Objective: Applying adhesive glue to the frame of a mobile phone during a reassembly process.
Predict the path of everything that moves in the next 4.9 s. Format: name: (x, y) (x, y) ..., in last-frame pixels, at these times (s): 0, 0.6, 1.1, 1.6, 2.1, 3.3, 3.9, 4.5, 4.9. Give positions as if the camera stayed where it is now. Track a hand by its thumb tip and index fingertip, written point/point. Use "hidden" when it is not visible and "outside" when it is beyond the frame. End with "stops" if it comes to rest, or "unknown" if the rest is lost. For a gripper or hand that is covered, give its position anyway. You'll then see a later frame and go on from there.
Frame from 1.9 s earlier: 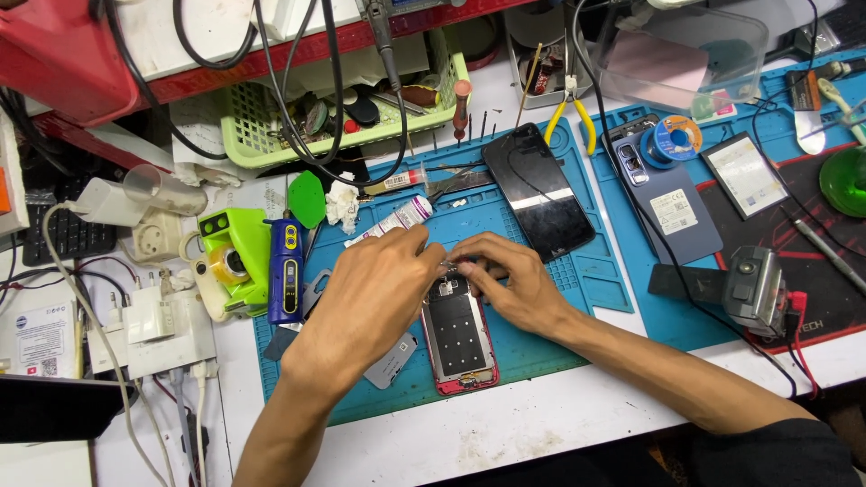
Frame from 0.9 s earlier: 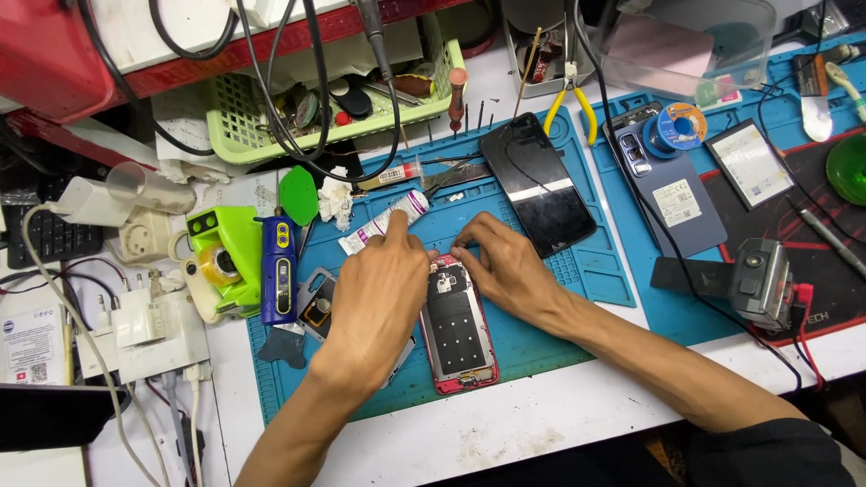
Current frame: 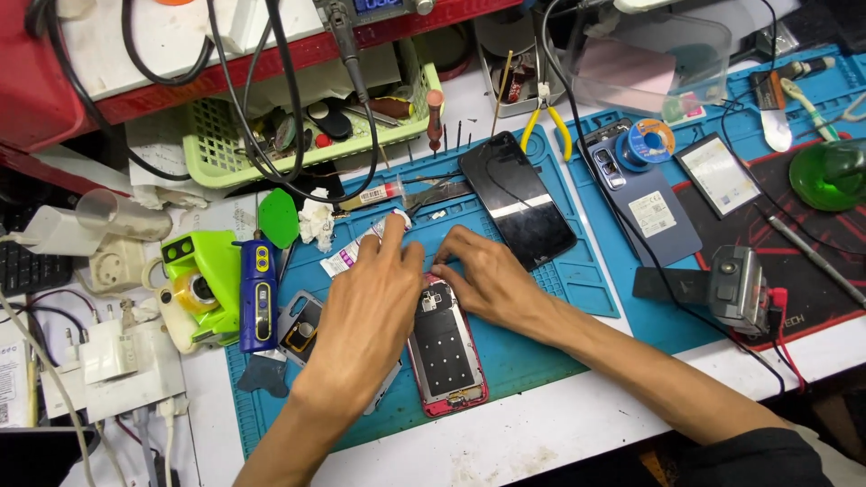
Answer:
small thin silver metal strip: hidden (435, 269) hidden hidden hidden (412, 286) (414, 283) (416, 285) (423, 277)
left hand: (424, 277)/(400, 269) (424, 288)/(420, 277) (419, 286)/(414, 276) (416, 271)/(382, 275) (397, 287)/(408, 269) (369, 297)/(389, 292) (371, 298)/(384, 291) (377, 290)/(400, 276) (399, 279)/(410, 256)
right hand: (437, 268)/(438, 269) (440, 271)/(442, 274) (446, 255)/(453, 269) (439, 262)/(439, 265) (427, 286)/(421, 275) (428, 282)/(420, 279) (432, 276)/(428, 273) stops

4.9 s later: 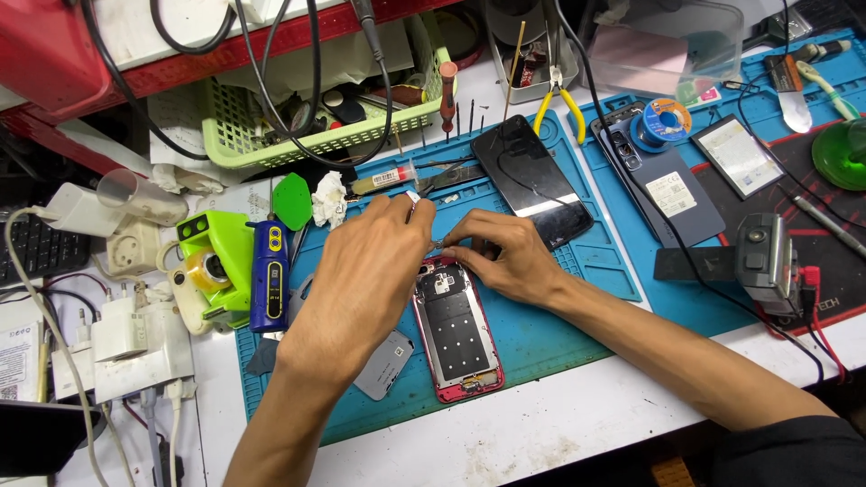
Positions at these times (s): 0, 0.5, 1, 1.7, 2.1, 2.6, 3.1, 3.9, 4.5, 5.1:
left hand: (411, 246)/(422, 223) (431, 254)/(448, 244) (448, 267)/(471, 229) (462, 254)/(455, 231) (446, 249)/(450, 237) (438, 255)/(447, 242) (430, 249)/(432, 235) (399, 248)/(399, 240) (388, 263)/(395, 254) (390, 263)/(391, 258)
right hand: (446, 248)/(439, 244) (468, 211)/(461, 232) (468, 209)/(465, 231) (470, 211)/(465, 231) (474, 205)/(465, 231) (471, 205)/(464, 233) (466, 222)/(451, 224) (450, 242)/(440, 235) (451, 248)/(443, 237) (453, 241)/(447, 236)

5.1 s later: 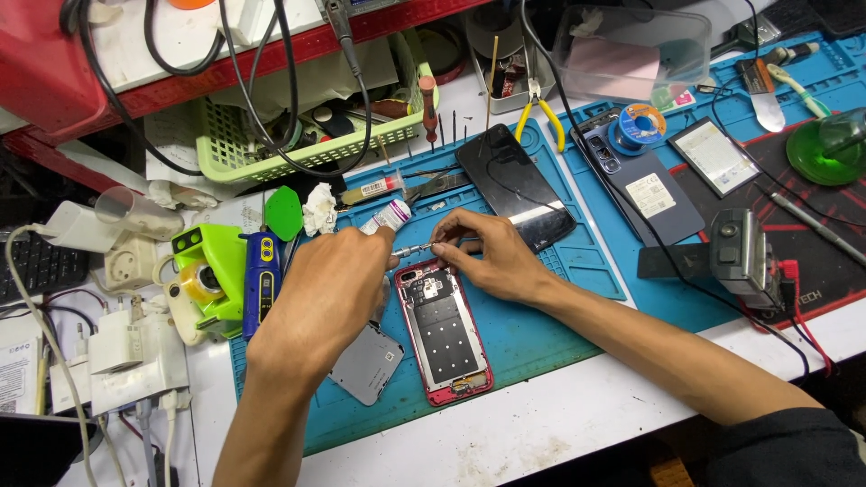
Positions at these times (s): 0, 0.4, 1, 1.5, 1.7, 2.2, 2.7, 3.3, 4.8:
left hand: (377, 267)/(378, 262) (373, 270)/(370, 267) (377, 263)/(381, 265) (378, 275)/(381, 277) (380, 269)/(384, 273) (386, 270)/(390, 261) (388, 270)/(372, 277) (382, 272)/(367, 277) (366, 268)/(380, 278)

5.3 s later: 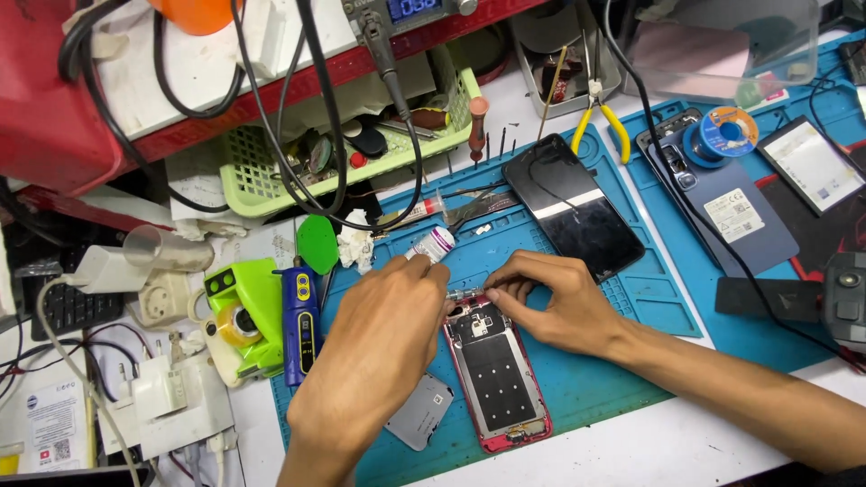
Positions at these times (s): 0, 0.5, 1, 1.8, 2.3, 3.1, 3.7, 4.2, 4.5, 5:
small thin silver metal strip: (465, 295) (470, 298) (472, 307) (473, 325) (461, 308) hidden hidden hidden hidden hidden
left hand: (423, 304)/(434, 307) (412, 327)/(440, 320) (431, 323)/(450, 319) (428, 352)/(449, 338) (409, 331)/(424, 336) (412, 337)/(416, 357) (424, 344)/(438, 342) (418, 338)/(428, 350) (425, 330)/(426, 343) (438, 331)/(416, 342)
right hand: (488, 295)/(484, 290) (485, 304)/(482, 298) (485, 317)/(484, 306) (488, 335)/(485, 329) (489, 339)/(474, 302) (486, 352)/(474, 292) (497, 365)/(476, 293) (506, 361)/(478, 285) (505, 332)/(489, 292) (488, 292)/(492, 288)

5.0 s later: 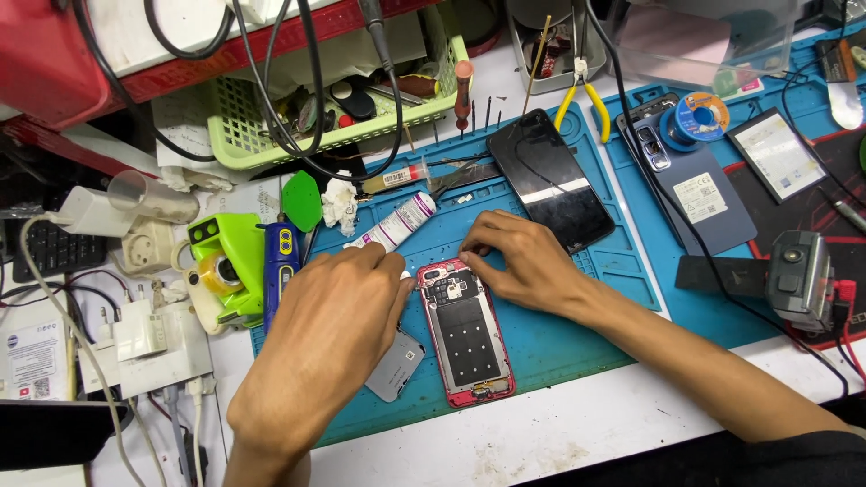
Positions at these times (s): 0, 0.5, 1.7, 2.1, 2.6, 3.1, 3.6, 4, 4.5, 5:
left hand: (408, 283)/(388, 293) (389, 267)/(393, 280) (409, 276)/(423, 252) (405, 278)/(421, 249) (412, 256)/(414, 256) (392, 274)/(407, 256) (427, 281)/(428, 273) (430, 285)/(436, 276) (434, 287)/(434, 279) (435, 290)/(435, 284)
right hand: (461, 256)/(465, 253) (481, 246)/(486, 250) (504, 236)/(520, 248) (468, 343)/(450, 244) (471, 342)/(453, 247) (466, 337)/(446, 256) (474, 276)/(462, 273) (479, 267)/(471, 265) (476, 270)/(474, 266) (476, 274)/(474, 272)

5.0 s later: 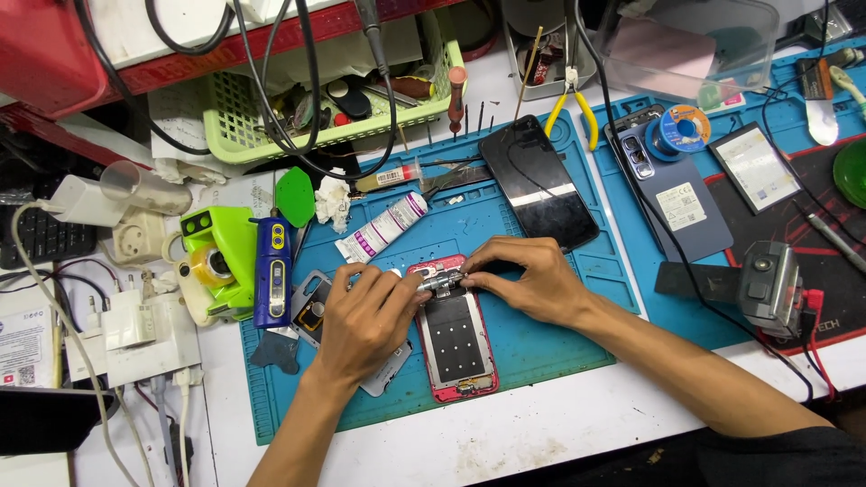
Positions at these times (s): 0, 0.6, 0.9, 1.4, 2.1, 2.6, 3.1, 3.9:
left hand: (423, 289)/(423, 283) (419, 287)/(416, 281) (418, 286)/(415, 282) (418, 287)/(413, 285) (421, 290)/(414, 294) (438, 308)/(419, 292) (417, 296)/(403, 292) (430, 308)/(419, 291)
right hand: (463, 274)/(461, 272) (467, 269)/(457, 268) (466, 272)/(456, 269) (466, 272)/(456, 270) (465, 276)/(459, 276) (462, 292)/(460, 282) (465, 283)/(463, 273) (464, 292)/(460, 278)

